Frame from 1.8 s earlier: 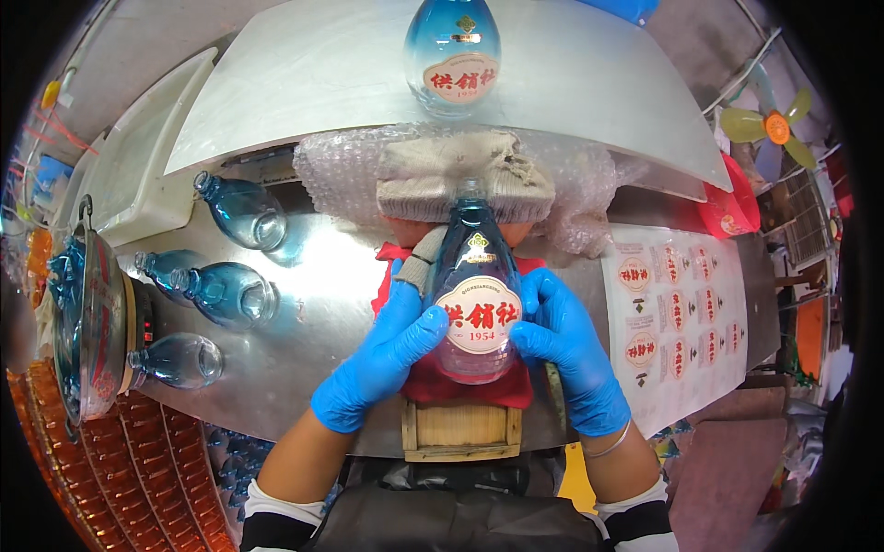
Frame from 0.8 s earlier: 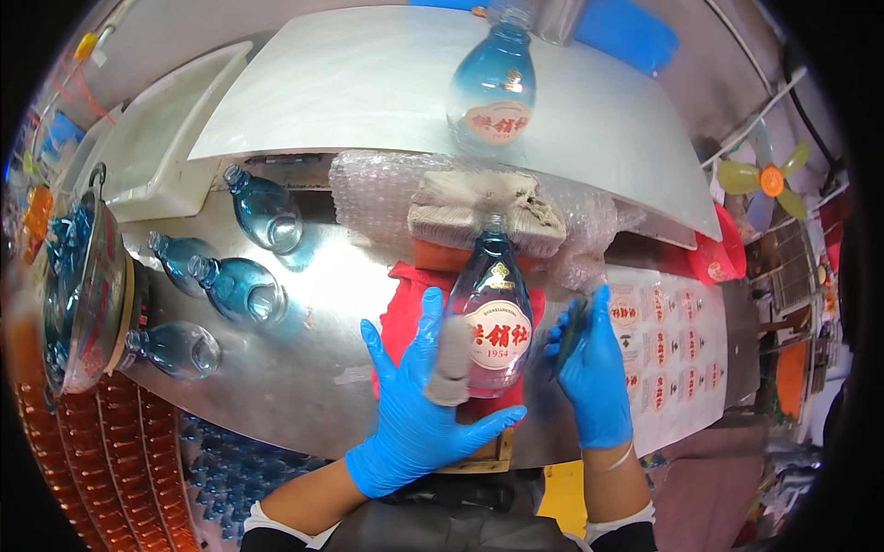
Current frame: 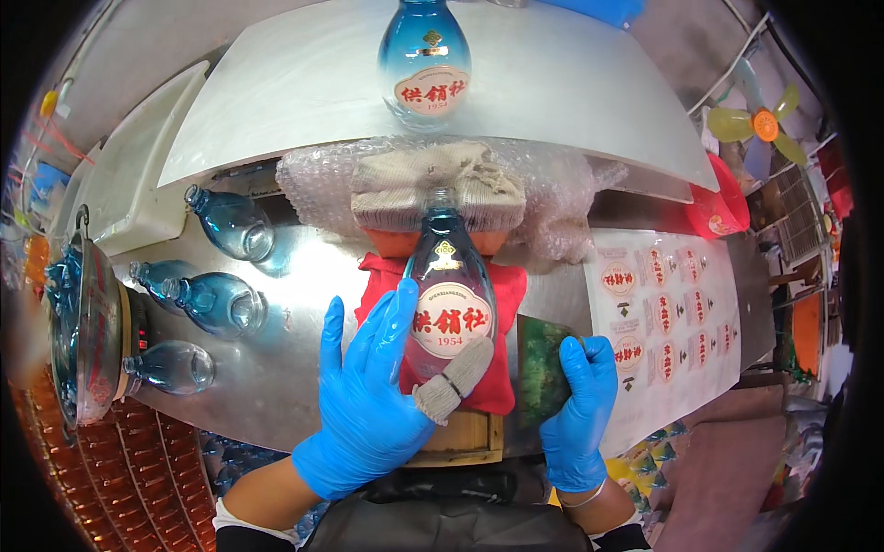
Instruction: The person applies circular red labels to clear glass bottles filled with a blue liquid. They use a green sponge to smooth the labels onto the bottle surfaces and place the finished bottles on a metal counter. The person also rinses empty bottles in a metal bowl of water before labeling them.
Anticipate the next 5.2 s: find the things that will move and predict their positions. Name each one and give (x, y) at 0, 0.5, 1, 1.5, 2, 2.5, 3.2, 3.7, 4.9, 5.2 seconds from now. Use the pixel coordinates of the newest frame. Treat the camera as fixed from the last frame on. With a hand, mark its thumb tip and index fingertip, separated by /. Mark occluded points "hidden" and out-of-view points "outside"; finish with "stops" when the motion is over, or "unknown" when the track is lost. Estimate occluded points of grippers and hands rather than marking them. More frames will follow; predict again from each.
blue glass bottle: (447, 301) (438, 297) (442, 297) (457, 301) (460, 300) (461, 294) (447, 292) (445, 296) (532, 408) (684, 501)
green scraper pad: (544, 366) (536, 372) (530, 371) (543, 298) (472, 331) (504, 388) (493, 388) (539, 390) hidden hidden
left hand: (451, 383)/(463, 340) (423, 373)/(447, 334) (438, 374)/(418, 304) (458, 373)/(434, 280) (469, 375)/(414, 276) (473, 368)/(394, 273) (440, 375)/(409, 287) (444, 368)/(411, 283) (470, 436)/(475, 334) (538, 420)/(573, 335)
right hand: (567, 343)/(570, 349) (561, 350)/(564, 354) (555, 348)/(560, 350) (550, 267)/(563, 254) (489, 325)/(488, 287) (490, 429)/(478, 430) (523, 414)/(495, 420) (544, 395)/(552, 386) (540, 347)/(543, 291) (697, 524)/(715, 506)

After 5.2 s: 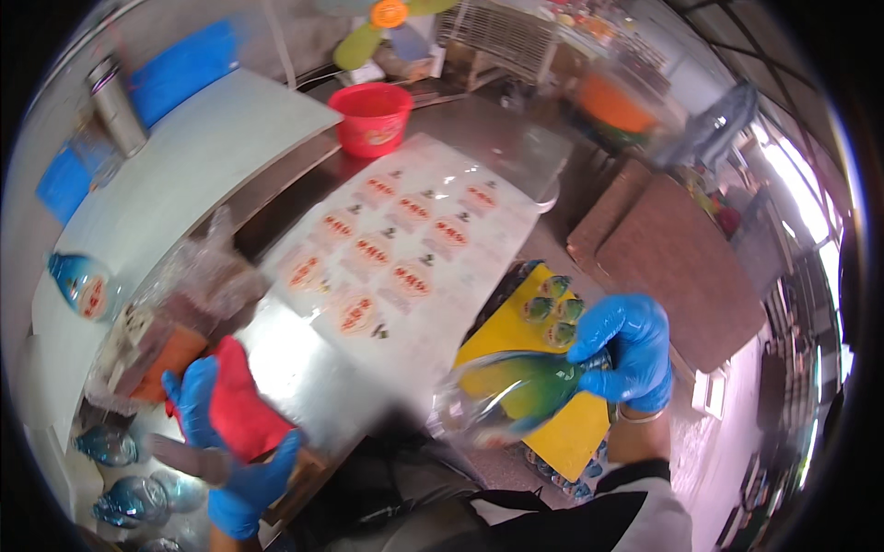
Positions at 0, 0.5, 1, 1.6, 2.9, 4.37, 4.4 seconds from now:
blue glass bottle: (514, 391) (584, 409) hidden hidden hidden hidden hidden
blue glass bottle: (135, 502) (135, 502) (135, 502) (125, 497) (193, 394) stops
green scraper pad: hidden (583, 427) hidden hidden (398, 206) (215, 386) (213, 384)
red and cream label: hidden hidden hidden hidden (346, 198) (193, 408) (195, 408)
left hand: (289, 434)/(211, 374) (224, 441)/(160, 411) (264, 432)/(246, 398) (136, 481)/(114, 499) (235, 434)/(158, 397) (209, 429)/(165, 389) (206, 430)/(163, 391)
right hand: (572, 392)/(575, 358) (595, 401)/(600, 406) (589, 332)/(587, 337) (636, 240)/(627, 244) (359, 187)/(361, 178) (159, 365)/(162, 346) (160, 361)/(166, 343)

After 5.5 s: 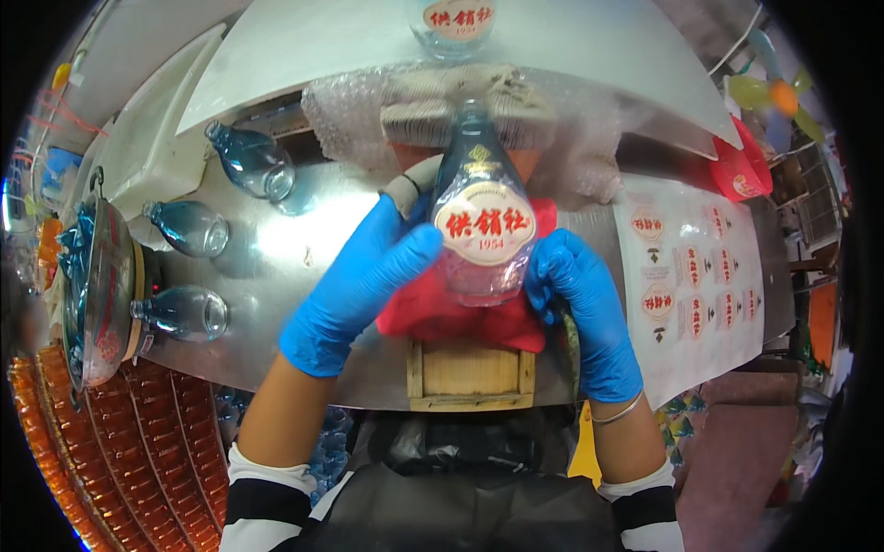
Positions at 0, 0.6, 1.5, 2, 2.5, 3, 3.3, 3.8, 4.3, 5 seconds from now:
blue glass bottle: (482, 214) (481, 212) (487, 213) (491, 215) (479, 213) (475, 221) (477, 217) (479, 220) (483, 232) (483, 224)
green scraper pad: (570, 352) (552, 345) (543, 309) (465, 329) (522, 327) (567, 284) (556, 311) (491, 331) (499, 133) (557, 264)
red and cream label: (485, 224) (486, 214) (496, 219) (502, 222) (479, 228) (472, 236) (477, 241) (481, 245) (491, 253) (491, 251)
left hand: (443, 216)/(449, 163) (463, 265)/(438, 181) unknown
right hand: (536, 255)/(538, 268) (514, 261)/(533, 269) (561, 286)/(561, 282) (483, 377)/(451, 360) (534, 356)/(506, 353) (571, 316)/(562, 317) (561, 336)/(542, 346) (534, 344)/(494, 335) (489, 138)/(485, 96) (491, 182)/(542, 208)

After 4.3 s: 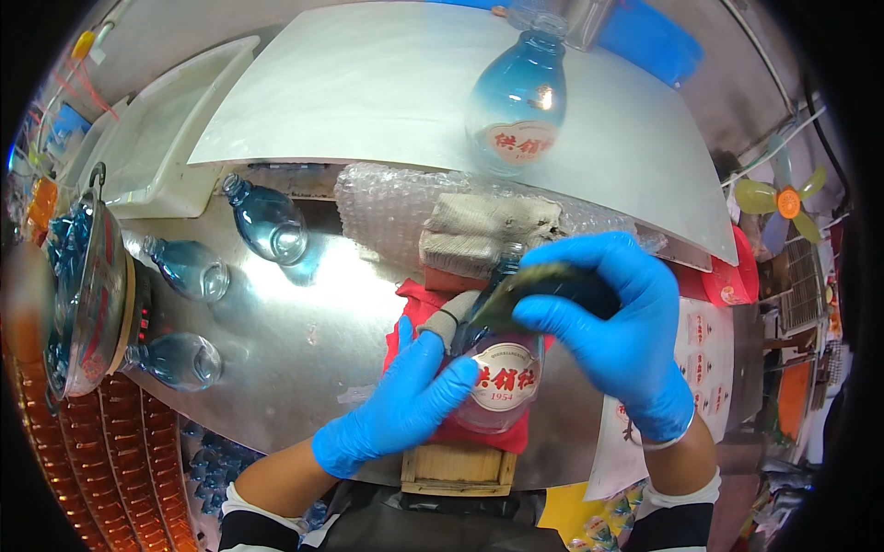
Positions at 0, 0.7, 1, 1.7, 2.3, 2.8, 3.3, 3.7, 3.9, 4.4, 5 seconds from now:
blue glass bottle: (497, 356) (500, 350) (496, 348) (492, 347) (493, 341) (495, 342) (500, 350) (494, 345) (495, 344) (485, 342) (504, 343)
green scraper pad: (541, 293) (559, 398) (541, 430) (533, 445) (538, 429) (549, 429) (550, 391) (559, 368) (562, 365) (550, 381) (546, 424)
red and cream label: (501, 377) (502, 376) (494, 375) (489, 372) (493, 361) (494, 363) (499, 367) (491, 364) (492, 365) (480, 359) (513, 356)
left hand: (477, 343)/(478, 295) (483, 344)/(476, 297) (475, 367)/(471, 297) (474, 365)/(465, 290) (458, 329)/(464, 278) (473, 383)/(453, 294) (512, 427)/(457, 327) (503, 430)/(447, 322) (499, 428)/(446, 322) (492, 429)/(449, 303) (505, 408)/(453, 307)
right hand: (531, 297)/(537, 249) (516, 317)/(555, 345) (513, 379)/(542, 371) (503, 378)/(538, 361) (524, 355)/(538, 362) (566, 328)/(546, 355) (572, 374)/(583, 371) (579, 355)/(590, 358) (566, 350)/(582, 355) (556, 363)/(567, 372) (524, 457)/(518, 449)

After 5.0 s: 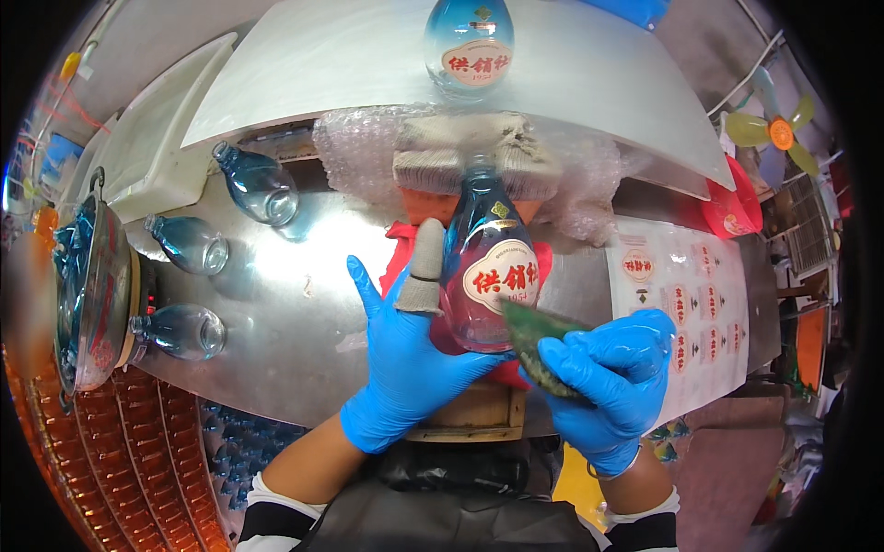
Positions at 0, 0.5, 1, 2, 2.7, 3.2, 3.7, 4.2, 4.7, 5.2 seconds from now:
blue glass bottle: (490, 265) (481, 262) (470, 261) (668, 480) (589, 543) hidden hidden hidden hidden hidden
blue glass bottle: (181, 331) (181, 331) (181, 331) (181, 331) (181, 331) (181, 331) (165, 313) (444, 254) (451, 275) (454, 276)
green scraper pad: (544, 345) (543, 339) (539, 350) hidden (572, 551) (594, 522) (627, 467) (670, 353) (691, 283) (716, 287)
red and cream label: (501, 277) (481, 277) (469, 280) (640, 517) hidden hidden hidden hidden hidden hidden
red and cream label: hidden hidden hidden hidden hidden hidden hidden hidden (639, 247) (681, 237)
left hand: (502, 337)/(434, 234) (489, 345)/(432, 241) (455, 357)/(439, 296) (545, 389)/(622, 327) (566, 393)/(655, 339) (519, 392)/(563, 369) (193, 302)/(153, 300) (459, 221)/(423, 175) (489, 365)/(426, 236) (490, 353)/(417, 233)
right hand: (527, 389)/(515, 372) (556, 355)/(546, 361) (544, 350)/(560, 341) (685, 470)/(692, 437) (595, 546)/(594, 550) (659, 481)/(659, 479) (710, 473)/(709, 468) (661, 305)/(653, 288) (667, 248)/(671, 221) (705, 233)/(703, 224)

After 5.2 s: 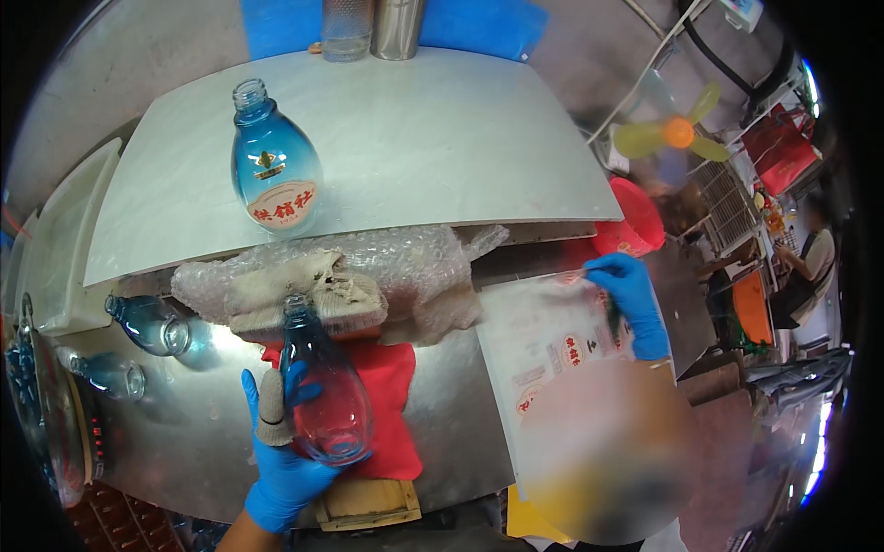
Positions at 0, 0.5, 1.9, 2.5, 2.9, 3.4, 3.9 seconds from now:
blue glass bottle: (323, 389) (331, 387) (316, 395) (322, 394) (320, 404) (316, 415) (313, 423)
green scraper pad: (615, 320) hidden (398, 451) (394, 493) (397, 488) (415, 474) (406, 478)
red and cream label: (566, 282) hidden (338, 411) (340, 400) (338, 394) (332, 381) (333, 385)
left hand: (365, 454)/(277, 365) (360, 448)/(277, 363) (346, 453)/(290, 341) (309, 360)/(329, 339) (297, 353)/(326, 338) (313, 431)/(295, 351) (302, 366)/(328, 345)
right hand: (593, 270)/(591, 260) (646, 217)/(648, 221) (318, 393)/(309, 368) (345, 438)/(387, 414) (353, 429)/(385, 411) (373, 411)/(381, 405) (353, 420)/(379, 408)

